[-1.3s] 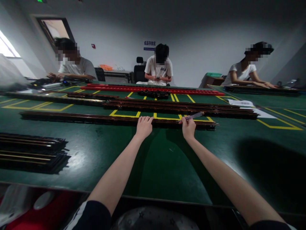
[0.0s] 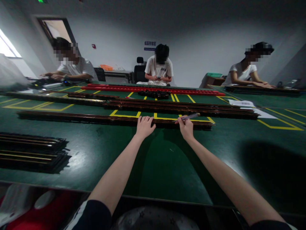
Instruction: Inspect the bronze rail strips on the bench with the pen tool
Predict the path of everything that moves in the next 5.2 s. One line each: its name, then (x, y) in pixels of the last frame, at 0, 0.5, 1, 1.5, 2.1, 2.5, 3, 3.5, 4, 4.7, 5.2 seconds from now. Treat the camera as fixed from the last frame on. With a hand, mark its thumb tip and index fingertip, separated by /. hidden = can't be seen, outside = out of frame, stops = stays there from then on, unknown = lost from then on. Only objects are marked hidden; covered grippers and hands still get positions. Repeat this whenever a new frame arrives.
translucent purple pen tool: (188, 118) (188, 118) (188, 118) (190, 117) (191, 117) (192, 117) (194, 117) (193, 117) (194, 117) (195, 117) (197, 117)
right hand: (178, 116)/(178, 120) (178, 116)/(177, 120) (178, 116)/(177, 120) (180, 116)/(179, 120) (181, 115)/(181, 120) (184, 115)/(182, 120) (185, 115)/(183, 119) (184, 116)/(183, 120) (184, 116)/(183, 120) (186, 117)/(185, 119) (188, 117)/(187, 119)

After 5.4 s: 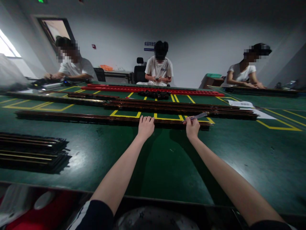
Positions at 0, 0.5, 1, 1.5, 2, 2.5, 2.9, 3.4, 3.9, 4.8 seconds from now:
long black tray of bronze rail strips: (113, 120) (109, 120) (107, 120) (106, 120) (106, 120) (107, 120) (106, 120) (103, 120) stops
translucent purple pen tool: (197, 117) (193, 117) stops
right hand: (187, 117)/(186, 119) (182, 116)/(183, 120) (179, 117)/(179, 120) (179, 117)/(179, 120) stops

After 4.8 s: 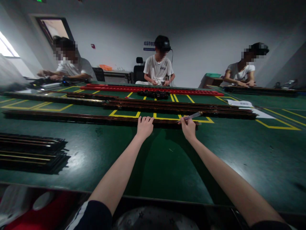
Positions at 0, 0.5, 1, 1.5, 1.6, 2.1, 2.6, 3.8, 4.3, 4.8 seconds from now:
translucent purple pen tool: (191, 117) (191, 117) (194, 117) (194, 117) (194, 117) (194, 117) (192, 117) (200, 116) stops
right hand: (181, 116)/(180, 120) (180, 116)/(180, 120) (184, 115)/(183, 119) (184, 116)/(184, 120) (184, 116)/(183, 120) (184, 116)/(183, 120) (181, 116)/(180, 120) (188, 114)/(188, 118) stops

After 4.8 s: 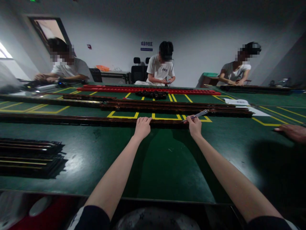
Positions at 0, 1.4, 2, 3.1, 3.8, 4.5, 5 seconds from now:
translucent purple pen tool: (197, 116) (200, 115) (199, 115) (205, 115) stops
right hand: (187, 114)/(187, 118) (190, 115)/(189, 118) (189, 116)/(189, 118) (195, 116)/(195, 118) stops

